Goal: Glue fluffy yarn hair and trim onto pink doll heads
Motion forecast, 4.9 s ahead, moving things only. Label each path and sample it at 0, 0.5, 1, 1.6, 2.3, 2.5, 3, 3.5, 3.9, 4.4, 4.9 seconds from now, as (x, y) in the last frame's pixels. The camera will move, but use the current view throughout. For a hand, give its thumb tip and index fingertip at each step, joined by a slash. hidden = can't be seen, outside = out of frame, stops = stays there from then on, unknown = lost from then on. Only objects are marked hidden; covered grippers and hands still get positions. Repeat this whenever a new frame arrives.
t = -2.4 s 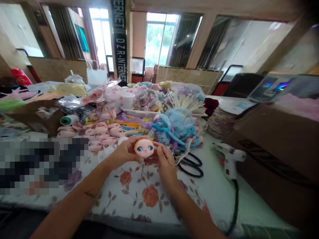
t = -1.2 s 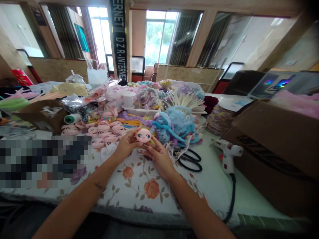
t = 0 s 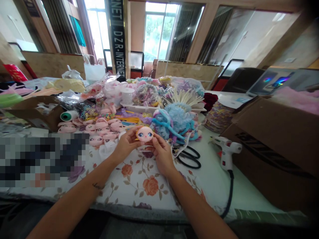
pink doll head with yellow yarn trim: (145, 135) (144, 134) (143, 133) (139, 130) (140, 131) (142, 132) (143, 135) (143, 137) (144, 137) (149, 134) (152, 135)
left hand: (145, 143)/(142, 127) (145, 143)/(143, 126) (144, 142)/(139, 128) (141, 138)/(135, 125) (140, 139)/(136, 125) (141, 141)/(138, 126) (137, 134)/(141, 130) (137, 135)/(140, 132) (137, 134)/(141, 132) (121, 123)/(121, 120) (114, 138)/(112, 130)
right hand: (153, 138)/(151, 133) (145, 145)/(150, 133) (146, 144)/(150, 133) (146, 143)/(149, 134) (152, 130)/(150, 128) (149, 129)/(144, 132) (151, 132)/(147, 135) (151, 132)/(145, 135) (151, 132)/(145, 137) (154, 130)/(148, 132) (156, 131)/(151, 131)

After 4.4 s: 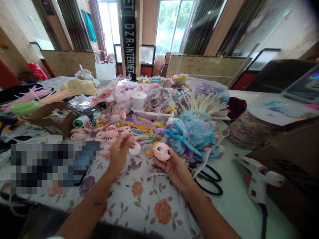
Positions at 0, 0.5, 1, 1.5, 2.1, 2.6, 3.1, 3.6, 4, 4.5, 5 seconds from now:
left hand: (131, 138)/(132, 134) (123, 149)/(121, 139) (123, 148)/(121, 141) (124, 148)/(121, 142) (145, 155)/(144, 141) (148, 156)/(142, 142) (149, 157)/(139, 141) (149, 156)/(133, 138) (149, 158)/(132, 138) (150, 158)/(137, 140) (150, 159)/(138, 143)
right hand: (168, 148)/(160, 148) (170, 147)/(163, 147) (176, 145)/(162, 146) (178, 146)/(163, 146) (178, 145)/(162, 145) (176, 146)/(161, 145) (178, 144)/(161, 145) (182, 143)/(162, 144) (182, 144)/(163, 144) (183, 144)/(164, 144) (180, 144)/(164, 145)

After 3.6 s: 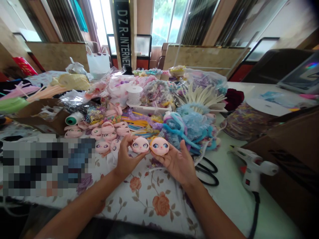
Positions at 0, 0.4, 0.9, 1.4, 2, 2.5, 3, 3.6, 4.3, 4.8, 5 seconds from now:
pink doll head with yellow yarn trim: (160, 146) (160, 147) (160, 146) (160, 146) (160, 146) (160, 146) (159, 146) (160, 144) (151, 156) (150, 159) (150, 159)
bare pink doll head: (141, 145) (140, 145) (141, 146) (141, 146) (143, 148) (140, 145) (138, 145) (138, 154) hidden hidden hidden
left hand: (146, 152)/(129, 134) (146, 153)/(128, 134) (148, 154)/(133, 136) (148, 155)/(135, 139) (149, 154)/(137, 137) (146, 151)/(139, 136) (145, 154)/(141, 138) (142, 160)/(145, 146) (151, 166)/(153, 147) (149, 167)/(153, 152) (148, 168)/(152, 152)
right hand: (180, 138)/(159, 139) (180, 139)/(160, 139) (181, 139)/(161, 139) (178, 139)/(161, 139) (177, 139)/(160, 139) (176, 139)/(161, 139) (174, 139)/(161, 139) (167, 147)/(164, 136) (149, 166)/(150, 146) (150, 168)/(145, 150) (149, 169)/(146, 151)

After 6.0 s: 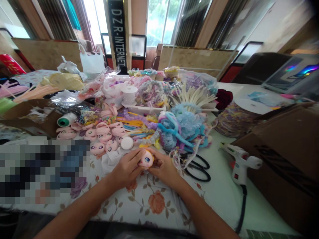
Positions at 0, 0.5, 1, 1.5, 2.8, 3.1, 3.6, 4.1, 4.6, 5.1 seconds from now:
right hand: (146, 169)/(142, 150) (145, 165)/(144, 147) (145, 165)/(145, 145) (147, 167)/(146, 148) (147, 167)/(146, 151) (148, 164)/(147, 147) (147, 165)/(147, 145) (148, 168)/(145, 151) (148, 167)/(145, 152) (145, 164)/(145, 147)

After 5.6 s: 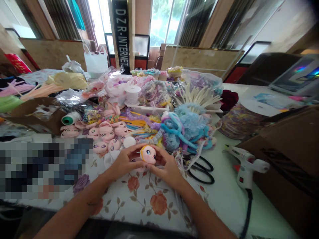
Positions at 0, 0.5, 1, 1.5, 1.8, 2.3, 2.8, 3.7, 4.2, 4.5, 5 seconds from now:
pink doll head with yellow yarn trim: (148, 155) (148, 154) (148, 156) (147, 156) (148, 151) (148, 155) (148, 157) (149, 155) (148, 160) (149, 165) (149, 159)
left hand: (146, 164)/(147, 145) (146, 162)/(147, 145) (145, 164)/(146, 147) (146, 162)/(145, 148) (146, 159)/(144, 143) (145, 163)/(146, 145) (142, 164)/(145, 148) (145, 163)/(147, 146) (147, 168)/(147, 150) (146, 171)/(148, 156) (146, 168)/(148, 151)
right hand: (148, 165)/(149, 147) (149, 164)/(149, 146) (148, 165)/(147, 148) (147, 164)/(146, 148) (148, 163)/(152, 142) (151, 165)/(151, 144) (153, 166)/(150, 148) (151, 166)/(151, 145) (149, 171)/(151, 154) (153, 173)/(151, 161) (149, 170)/(151, 154)

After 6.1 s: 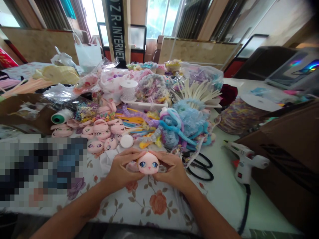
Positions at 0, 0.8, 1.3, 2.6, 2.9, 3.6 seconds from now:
pink doll head with yellow yarn trim: (148, 163) (146, 155) (147, 157) (147, 158) (148, 159) (146, 155)
left hand: (143, 169)/(147, 152) (144, 167)/(143, 144) (145, 168)/(144, 147) (143, 168)/(144, 149) (145, 168)/(144, 151) (144, 168)/(142, 144)
right hand: (153, 172)/(147, 151) (148, 167)/(148, 144) (147, 168)/(149, 150) (145, 172)/(146, 147) (146, 172)/(146, 150) (148, 171)/(149, 144)

